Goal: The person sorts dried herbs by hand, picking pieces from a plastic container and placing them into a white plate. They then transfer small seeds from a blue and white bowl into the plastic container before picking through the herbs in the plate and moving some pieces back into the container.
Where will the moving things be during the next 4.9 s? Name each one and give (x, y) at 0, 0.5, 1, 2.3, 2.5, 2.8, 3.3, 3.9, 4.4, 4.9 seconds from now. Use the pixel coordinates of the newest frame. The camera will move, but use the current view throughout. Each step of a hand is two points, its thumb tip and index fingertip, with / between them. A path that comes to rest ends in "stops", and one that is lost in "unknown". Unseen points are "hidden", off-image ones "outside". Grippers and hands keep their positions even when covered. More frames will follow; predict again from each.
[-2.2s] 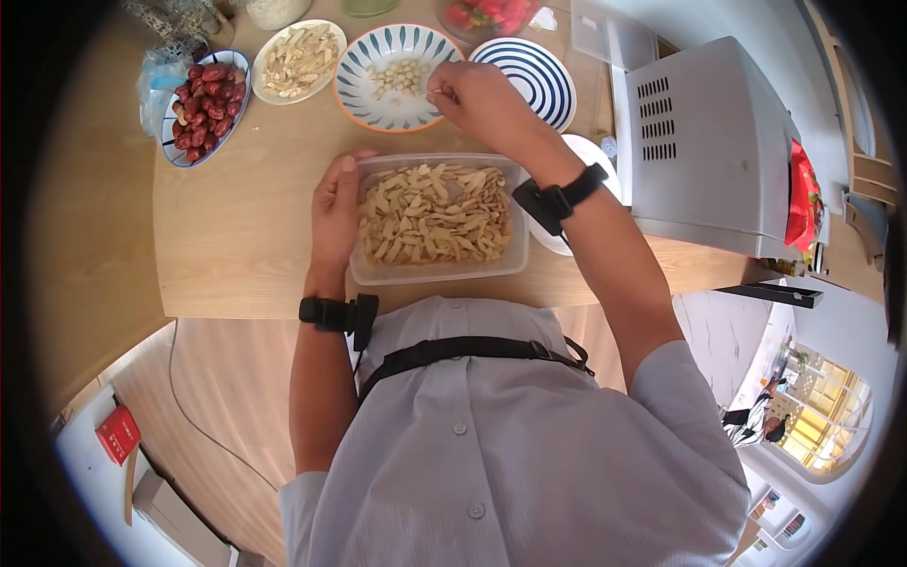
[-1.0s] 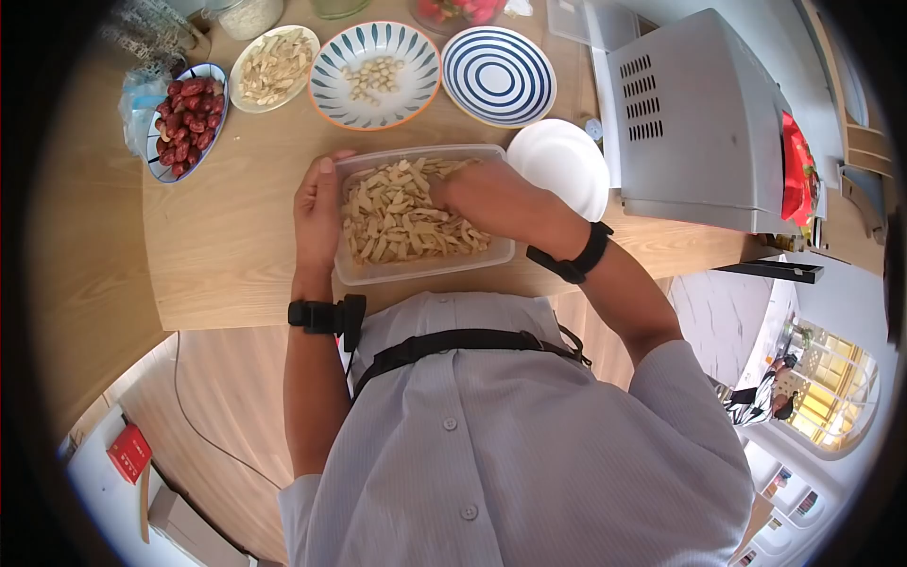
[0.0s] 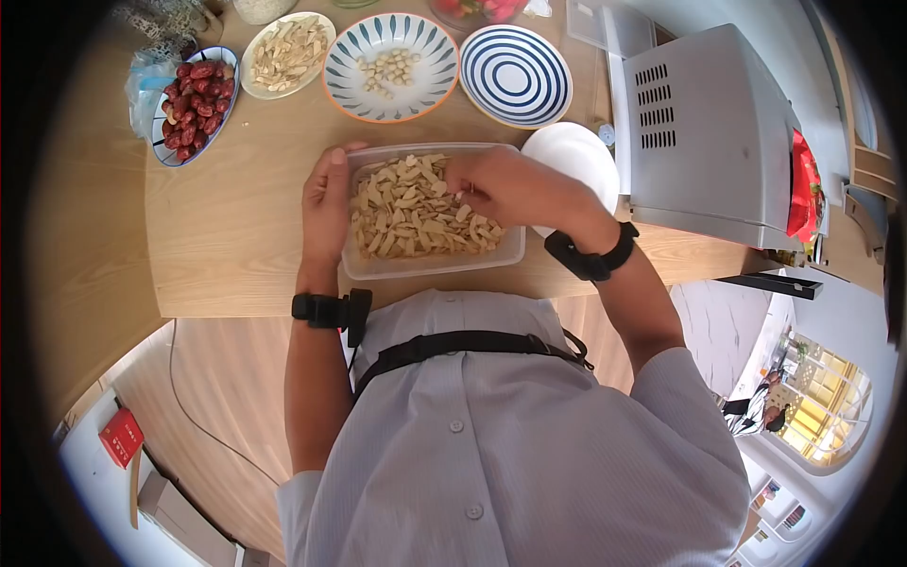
right hand: (467, 194)/(461, 186) (439, 86)/(441, 77) (498, 201)/(494, 200) (467, 123)/(459, 110) (490, 201)/(487, 200) (479, 215)/(473, 212) (483, 199)/(476, 193) (478, 204)/(470, 198) (488, 203)/(483, 201) (444, 82)/(439, 73)

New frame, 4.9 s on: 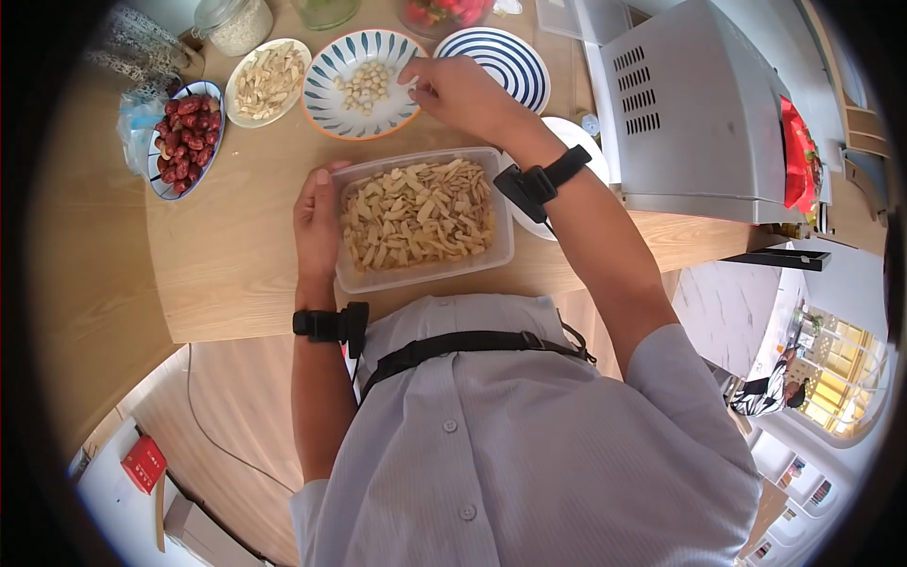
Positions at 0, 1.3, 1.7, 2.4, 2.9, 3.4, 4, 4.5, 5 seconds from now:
right hand: (416, 93)/(411, 85) (459, 213)/(442, 207) (457, 215)/(451, 209) (460, 202)/(451, 194) (414, 112)/(406, 97) (460, 233)/(460, 228) (417, 127)/(406, 117) (470, 206)/(463, 205) (462, 220)/(453, 214)

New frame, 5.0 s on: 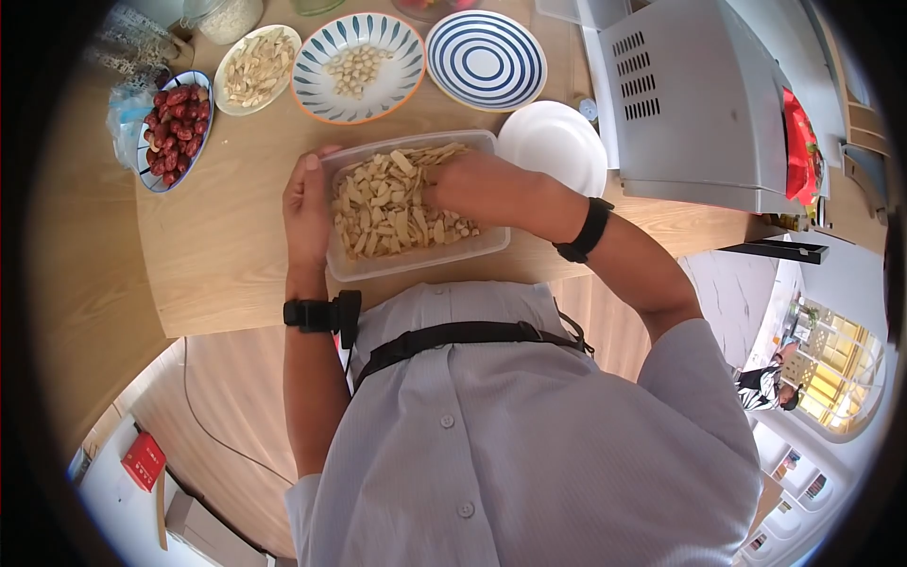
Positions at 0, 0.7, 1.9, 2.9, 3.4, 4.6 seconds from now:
right hand: (456, 205)/(446, 199) (468, 229)/(470, 229) (459, 202)/(447, 199) (397, 72)/(406, 53) (479, 227)/(478, 224) (464, 218)/(455, 214)

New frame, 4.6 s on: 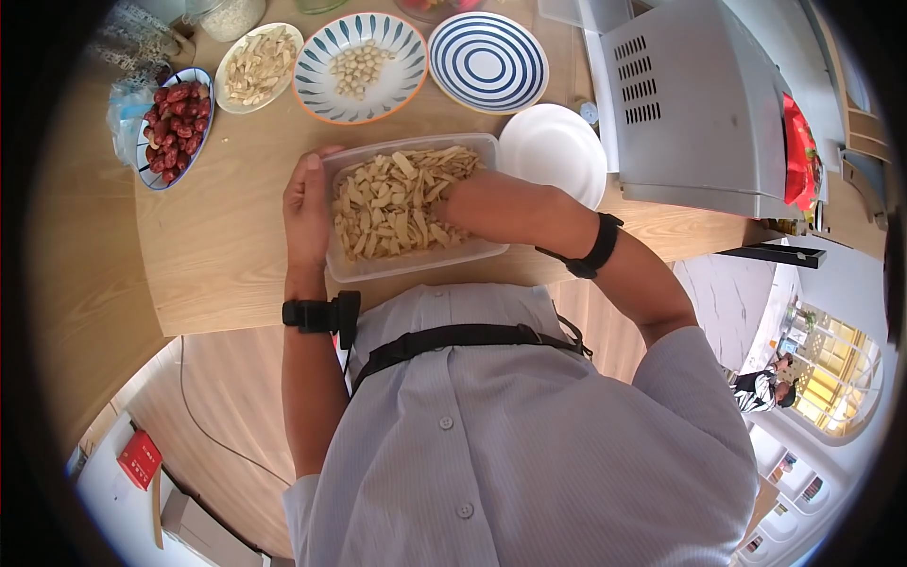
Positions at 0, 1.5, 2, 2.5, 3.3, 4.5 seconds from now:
right hand: (465, 220)/(455, 216) (465, 210)/(455, 206) (443, 200)/(416, 184) (470, 221)/(443, 214) (442, 220)/(411, 204) (421, 203)/(405, 199)

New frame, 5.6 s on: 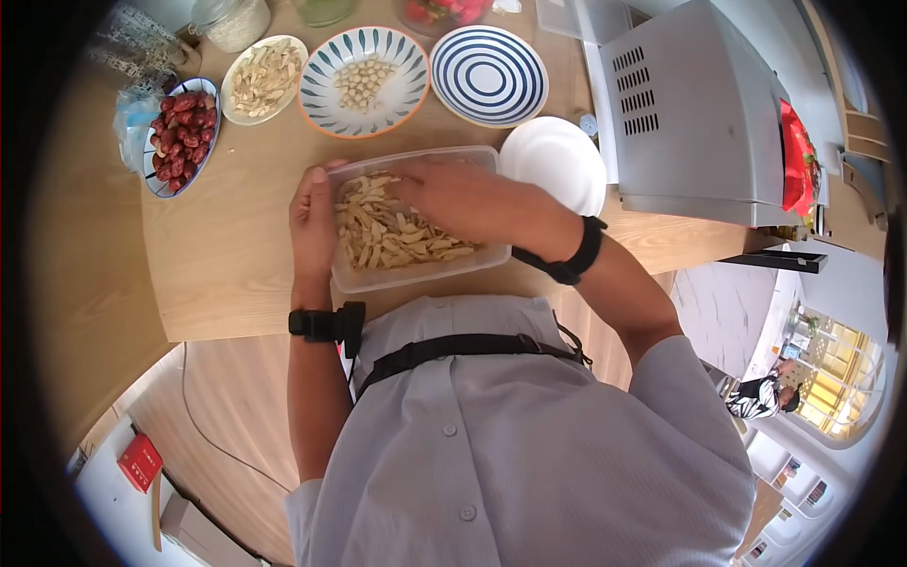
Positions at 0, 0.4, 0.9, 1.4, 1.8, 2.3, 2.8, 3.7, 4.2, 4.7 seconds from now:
pile of dried herb slices: (407, 220) (406, 218) (405, 221) (407, 218) (409, 218) (415, 213) (413, 217) (420, 211) stops
right hand: (422, 206)/(399, 193) (455, 232)/(435, 224) (458, 214)/(431, 200) (419, 238)/(381, 230) (431, 229)/(416, 223) (381, 251)/(361, 243) (436, 237)/(421, 231) (384, 263)/(370, 261) (404, 252)/(392, 250) (379, 261)/(379, 258)

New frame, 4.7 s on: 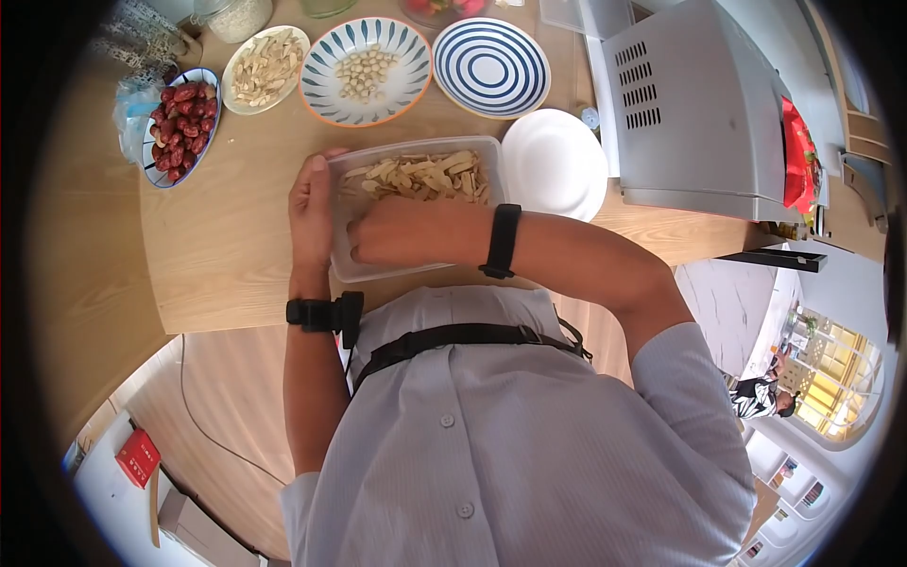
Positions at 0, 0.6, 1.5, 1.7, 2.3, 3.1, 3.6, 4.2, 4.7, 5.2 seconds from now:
small pale seed: hidden (382, 97) (362, 105) stops
right hand: (378, 251)/(378, 249) (391, 111)/(384, 95) (411, 219)/(388, 212) (418, 217)/(392, 206) (437, 227)/(403, 218) (443, 191)/(413, 183) (431, 216)/(406, 202) (451, 214)/(411, 185) (441, 209)/(414, 195) (465, 185)/(441, 171)

